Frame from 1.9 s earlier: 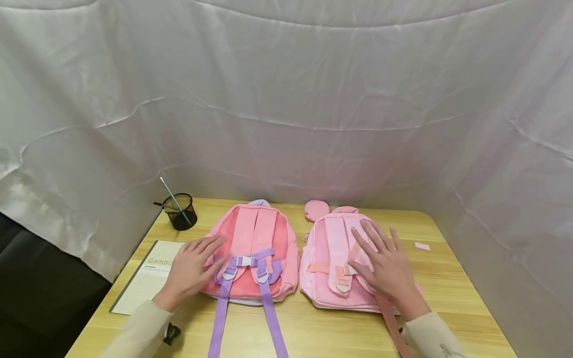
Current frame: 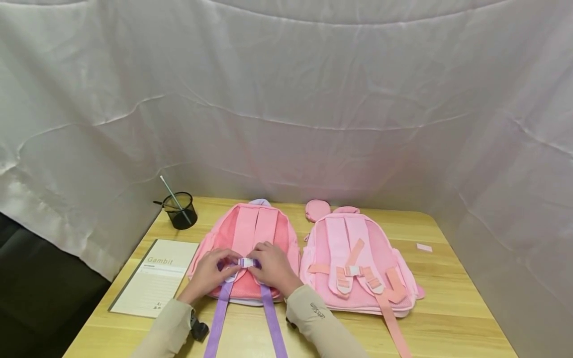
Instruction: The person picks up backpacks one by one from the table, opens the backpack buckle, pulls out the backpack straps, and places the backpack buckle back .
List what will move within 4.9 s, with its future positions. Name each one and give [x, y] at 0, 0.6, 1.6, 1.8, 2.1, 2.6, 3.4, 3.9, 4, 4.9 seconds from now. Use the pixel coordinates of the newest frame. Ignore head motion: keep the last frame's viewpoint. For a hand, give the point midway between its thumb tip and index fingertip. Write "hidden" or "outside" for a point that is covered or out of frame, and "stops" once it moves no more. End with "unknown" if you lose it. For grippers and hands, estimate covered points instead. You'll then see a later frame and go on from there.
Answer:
right hand: [249, 263] [254, 259] [255, 261] [255, 262] [255, 262] [257, 261] [258, 259] [257, 258] [257, 259] [262, 258]

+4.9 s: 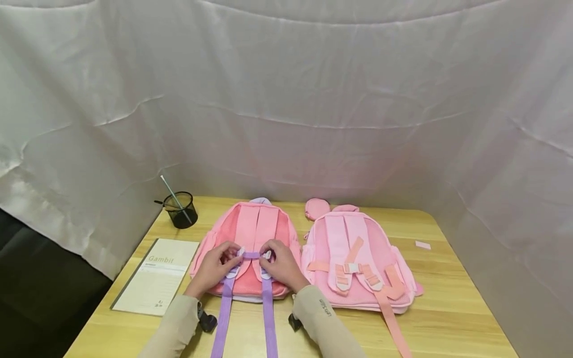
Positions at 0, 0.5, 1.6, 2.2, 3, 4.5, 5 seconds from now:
right hand: [262, 257] [262, 256] [248, 255] stops

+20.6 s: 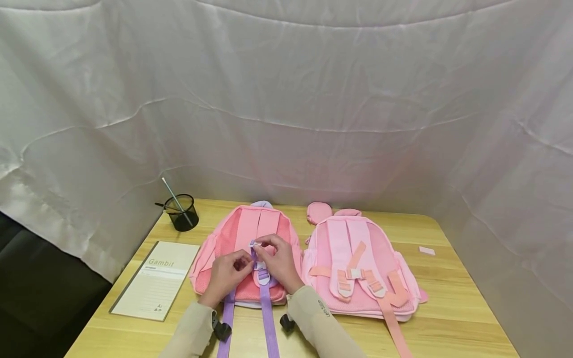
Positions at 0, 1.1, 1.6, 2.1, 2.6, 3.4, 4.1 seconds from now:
left hand: [255, 263] [259, 243] [256, 246] [257, 249] [258, 250] [258, 251] [262, 260]

